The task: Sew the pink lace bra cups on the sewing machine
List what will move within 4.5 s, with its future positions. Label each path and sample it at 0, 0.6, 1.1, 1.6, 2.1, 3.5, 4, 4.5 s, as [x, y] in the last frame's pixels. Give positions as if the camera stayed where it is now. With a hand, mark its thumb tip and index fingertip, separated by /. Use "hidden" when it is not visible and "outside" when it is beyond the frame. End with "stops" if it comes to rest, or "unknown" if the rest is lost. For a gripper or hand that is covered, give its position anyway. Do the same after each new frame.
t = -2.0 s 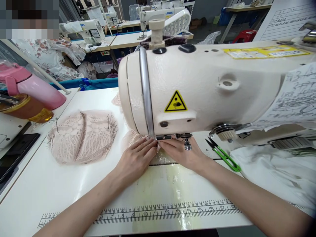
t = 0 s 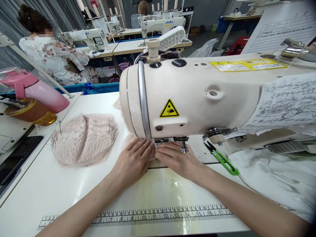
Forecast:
pink lace bra cup: [139, 144] [140, 144] [140, 144] [137, 143] [137, 142] [138, 131] stops
left hand: [149, 156]/[155, 145] [153, 157]/[157, 144] [152, 158]/[158, 151] [148, 154]/[153, 148] [151, 155]/[154, 146] [150, 139]/[149, 136] [102, 141]/[101, 131] [55, 140]/[59, 140]

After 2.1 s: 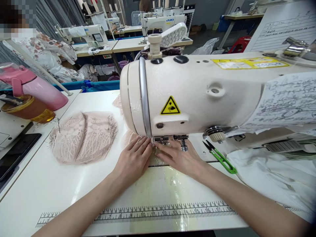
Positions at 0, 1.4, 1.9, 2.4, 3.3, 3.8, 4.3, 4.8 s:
pink lace bra cup: [137, 140] [138, 129] stops
pink lace bra cup: [83, 138] [83, 138] [83, 134] [85, 137] [10, 141] [15, 149] [10, 174] [143, 227]
left hand: [151, 153]/[154, 145] [150, 137]/[149, 135] [102, 138]/[101, 129] [54, 137]/[58, 137] outside/[1, 118] outside outside/[15, 128] [129, 166]/[133, 166]
right hand: [160, 153]/[154, 141] [164, 146]/[160, 137] [172, 148]/[161, 142] [167, 145]/[159, 139] [164, 147]/[160, 140] [163, 147]/[160, 142] [163, 148]/[160, 142] [165, 149]/[161, 144]

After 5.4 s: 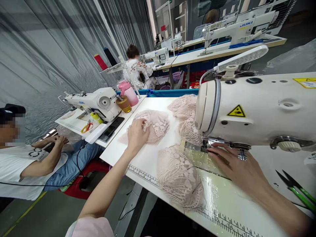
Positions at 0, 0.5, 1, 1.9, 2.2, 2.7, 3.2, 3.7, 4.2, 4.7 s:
pink lace bra cup: [180, 176] [180, 176] [180, 176] [180, 176] [180, 176] [180, 176] [180, 176] [181, 177] [149, 125] [149, 125]
pink lace bra cup: [152, 126] [148, 126] [148, 127] [121, 137] [117, 137] [124, 152] [133, 157] [134, 158] [134, 158] [143, 164]
left hand: [149, 127]/[147, 122] [134, 118]/[133, 118] [157, 126]/[158, 120] [118, 133]/[118, 134] [112, 131]/[110, 131] [133, 151]/[135, 148] [154, 169]/[158, 161] [173, 143]/[172, 146] [133, 113]/[131, 109] [147, 171]/[149, 164]
right hand: [217, 154]/[210, 152] [223, 154]/[212, 152] [215, 156]/[211, 151] [214, 154]/[210, 150] [215, 153]/[211, 149] [214, 155]/[210, 151] unknown

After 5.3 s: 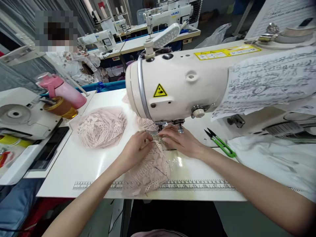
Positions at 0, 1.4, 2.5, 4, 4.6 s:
pink lace bra cup: [147, 169] [150, 145] [151, 142] [148, 136] [150, 137]
left hand: [153, 142]/[151, 143] [158, 141]/[162, 130] [157, 141]/[162, 129] [141, 152]/[144, 145] [145, 145]/[151, 140]
right hand: [164, 138]/[159, 136] [165, 138]/[162, 139] [165, 137]/[161, 137] [171, 141]/[162, 140] [165, 144]/[162, 138]

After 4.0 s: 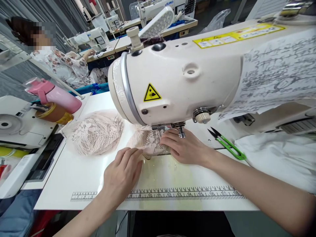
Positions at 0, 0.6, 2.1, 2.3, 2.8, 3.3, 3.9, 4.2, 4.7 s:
left hand: [139, 159]/[142, 151] [143, 151]/[149, 146] [153, 148]/[162, 135] [151, 147]/[161, 134] [151, 148]/[160, 132] [154, 147]/[159, 131] [155, 146]/[159, 132] [156, 145]/[161, 133] [153, 145]/[160, 136]
right hand: [172, 144]/[162, 143] [165, 148]/[161, 142] [164, 145]/[158, 147] [162, 146]/[157, 147] [162, 143]/[158, 146] [166, 140]/[161, 143] [169, 138]/[164, 139] [172, 138]/[163, 137] [170, 138]/[162, 137]

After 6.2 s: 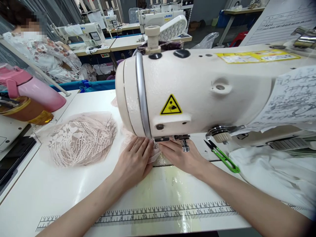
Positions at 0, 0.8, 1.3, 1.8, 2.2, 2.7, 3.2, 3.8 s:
left hand: [152, 158]/[155, 143] [153, 156]/[160, 147] [151, 154]/[154, 151] [145, 155]/[149, 156] [149, 159]/[145, 164] [151, 164]/[151, 163] [150, 166]/[158, 146] [148, 161]/[158, 145]

